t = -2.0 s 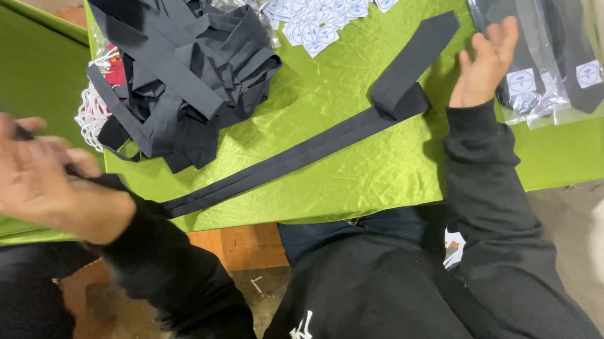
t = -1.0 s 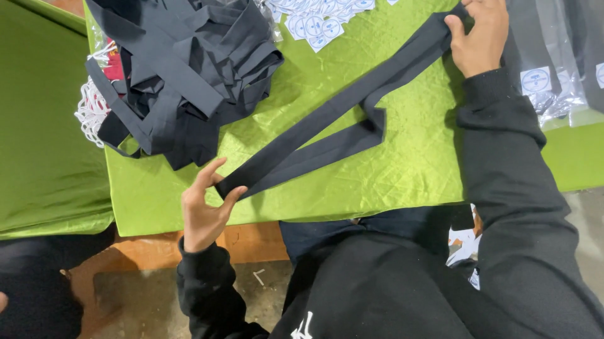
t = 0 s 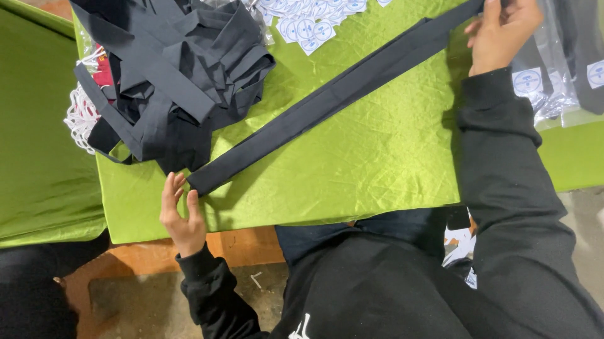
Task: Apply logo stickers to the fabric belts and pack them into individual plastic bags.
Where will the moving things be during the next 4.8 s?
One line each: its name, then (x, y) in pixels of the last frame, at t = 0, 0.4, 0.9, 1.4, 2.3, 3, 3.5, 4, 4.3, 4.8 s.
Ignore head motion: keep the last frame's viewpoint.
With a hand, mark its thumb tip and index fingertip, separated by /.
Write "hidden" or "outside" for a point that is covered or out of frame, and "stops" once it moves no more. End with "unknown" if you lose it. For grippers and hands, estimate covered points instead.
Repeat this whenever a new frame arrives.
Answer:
dark fabric belt with a pointed tip (necktie): (335, 97) (335, 98) (333, 99) (321, 106) (301, 117) (319, 105) (315, 107) (322, 105) (322, 105) (322, 100)
left hand: (192, 190)/(173, 174) (212, 185)/(201, 174) (212, 185)/(204, 176) (238, 164)/(228, 154) (363, 92)/(357, 69) (390, 106)/(358, 71) (391, 105)/(356, 64) (397, 113)/(375, 73) (395, 111)/(374, 73) (269, 168)/(243, 144)
right hand: outside (455, 10)/outside (453, 12)/(466, 31) (410, 57)/(403, 44) (389, 71)/(394, 52) (385, 71)/(381, 42) (389, 69)/(384, 40) (404, 51)/(407, 24) (389, 66)/(383, 38) (376, 74)/(375, 41)

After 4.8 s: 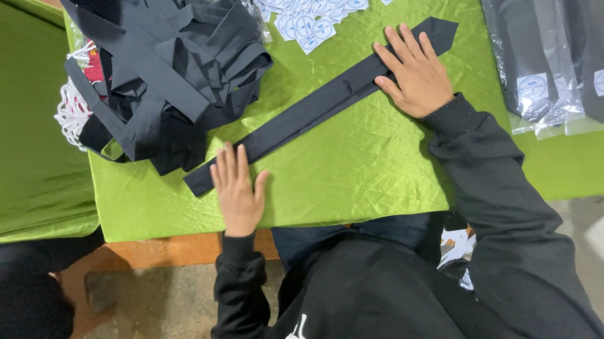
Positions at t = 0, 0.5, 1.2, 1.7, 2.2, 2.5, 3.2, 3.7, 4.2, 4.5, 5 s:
dark fabric belt with a pointed tip (necktie): (321, 104) (317, 105) (349, 83) (371, 70) (384, 64) (386, 65) (353, 106) (364, 117) (357, 88) (374, 95) (395, 76)
left hand: (265, 172)/(239, 147) (197, 184)/(185, 186) (259, 163)/(239, 134) (316, 142)/(315, 116) (301, 129)/(320, 110) (305, 117)/(323, 108) (292, 157)/(286, 133) (357, 106)/(350, 73) (346, 64)/(351, 49) (368, 74)/(373, 55) (390, 152)/(386, 146)
right hand: (377, 78)/(376, 44) (371, 81)/(373, 42) (275, 157)/(270, 130) (418, 33)/(426, 14) (345, 120)/(324, 94) (324, 125)/(319, 97) (402, 55)/(406, 27) (402, 73)/(394, 34) (412, 32)/(403, 8) (391, 47)/(394, 12) (400, 32)/(391, 43)

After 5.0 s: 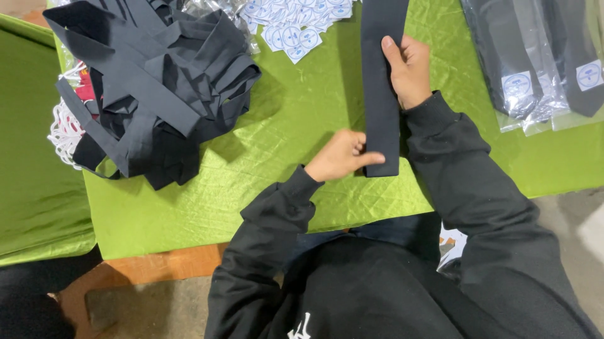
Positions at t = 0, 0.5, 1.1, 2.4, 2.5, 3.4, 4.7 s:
dark fabric belt with a pointed tip (necktie): (381, 85) (373, 85) (368, 86) (365, 87) (365, 87) (364, 105) (366, 106)
left hand: (381, 159)/(376, 153) (376, 108)/(357, 115) (348, 94)/(351, 113) (346, 98)/(335, 121) (337, 95)/(347, 97) (362, 92)/(361, 82) (305, 41)/(285, 42)
right hand: (383, 42)/(376, 53) (390, 41)/(393, 66) (387, 43)/(387, 68) (384, 45)/(388, 70) (385, 44)/(380, 66) (379, 51)/(365, 57) (417, 20)/(412, 18)

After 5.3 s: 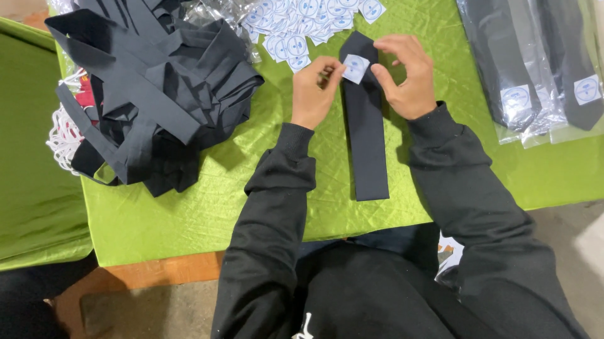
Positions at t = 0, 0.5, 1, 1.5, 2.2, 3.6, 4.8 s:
white square sticker with a blue logo: (355, 69) (359, 84) (362, 76) (366, 69) (366, 71) stops
left hand: (343, 68)/(342, 70) (359, 71)/(355, 57) (357, 70)/(348, 48) (351, 69)/(349, 55) (349, 72)/(349, 66) (345, 72)/(350, 65) (356, 76)/(361, 68)
right hand: (374, 63)/(375, 48) (362, 84)/(359, 71) (371, 71)/(378, 84) (371, 64)/(385, 75) (363, 73)/(367, 61) (363, 78)/(371, 60) (369, 78)/(370, 58)

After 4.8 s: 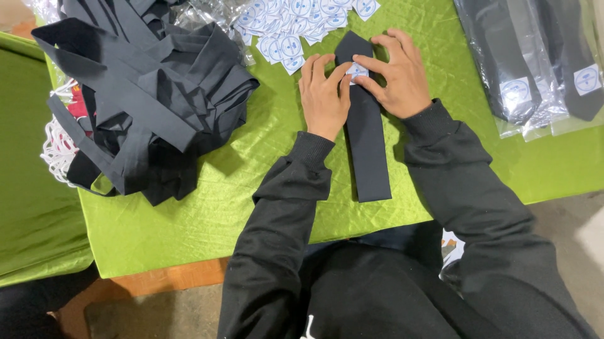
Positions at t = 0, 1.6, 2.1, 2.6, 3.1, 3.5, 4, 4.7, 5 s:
dark fabric belt with a pointed tip (necktie): (364, 120) (364, 120) (364, 120) (364, 120) (364, 120) (378, 117) (383, 125) (372, 124) (372, 124)
white square sticker with a blue logo: (357, 73) (365, 67) (365, 67) (365, 67) (365, 67) (366, 71) (377, 72) (362, 76) (358, 75)
clear plastic bag: hidden hidden hidden (351, 14) (338, 11) (326, 2) (327, 6) stops
left hand: (344, 74)/(349, 66) (324, 65)/(331, 55) (325, 62)/(332, 51) (325, 44)/(316, 24) (330, 47)/(315, 32) (319, 40)/(306, 29) (321, 44)/(304, 26) (324, 57)/(313, 36) (324, 62)/(318, 46)

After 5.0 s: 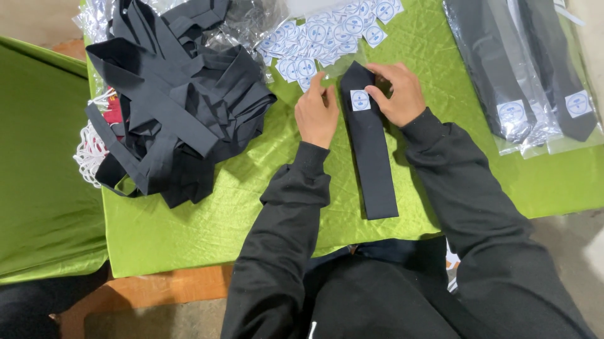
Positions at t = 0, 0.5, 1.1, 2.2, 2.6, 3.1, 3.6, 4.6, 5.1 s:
dark fabric belt with a pointed tip (necktie): (371, 141) (368, 142) (369, 144) (364, 156) (358, 159) (358, 158) (358, 155) (362, 147) (364, 154)
white square sticker with a blue logo: (361, 100) (360, 102) (362, 107) (356, 115) (349, 120) (346, 118) (348, 115) (354, 107) (351, 112)
left hand: (330, 88)/(325, 73) (340, 84)/(336, 73) (359, 93)/(339, 63) (327, 82)/(319, 85) (323, 67)/(309, 72) (319, 62)/(327, 66) (320, 60)/(318, 68) (328, 70)/(321, 67) (320, 64)/(314, 65)
right hand: (367, 86)/(367, 65) (364, 93)/(364, 65) (364, 88)/(367, 64) (362, 102)/(369, 84) (350, 106)/(361, 100) (348, 104)/(344, 95) (349, 101)/(345, 91) (357, 94)/(354, 82) (354, 97)/(349, 89)

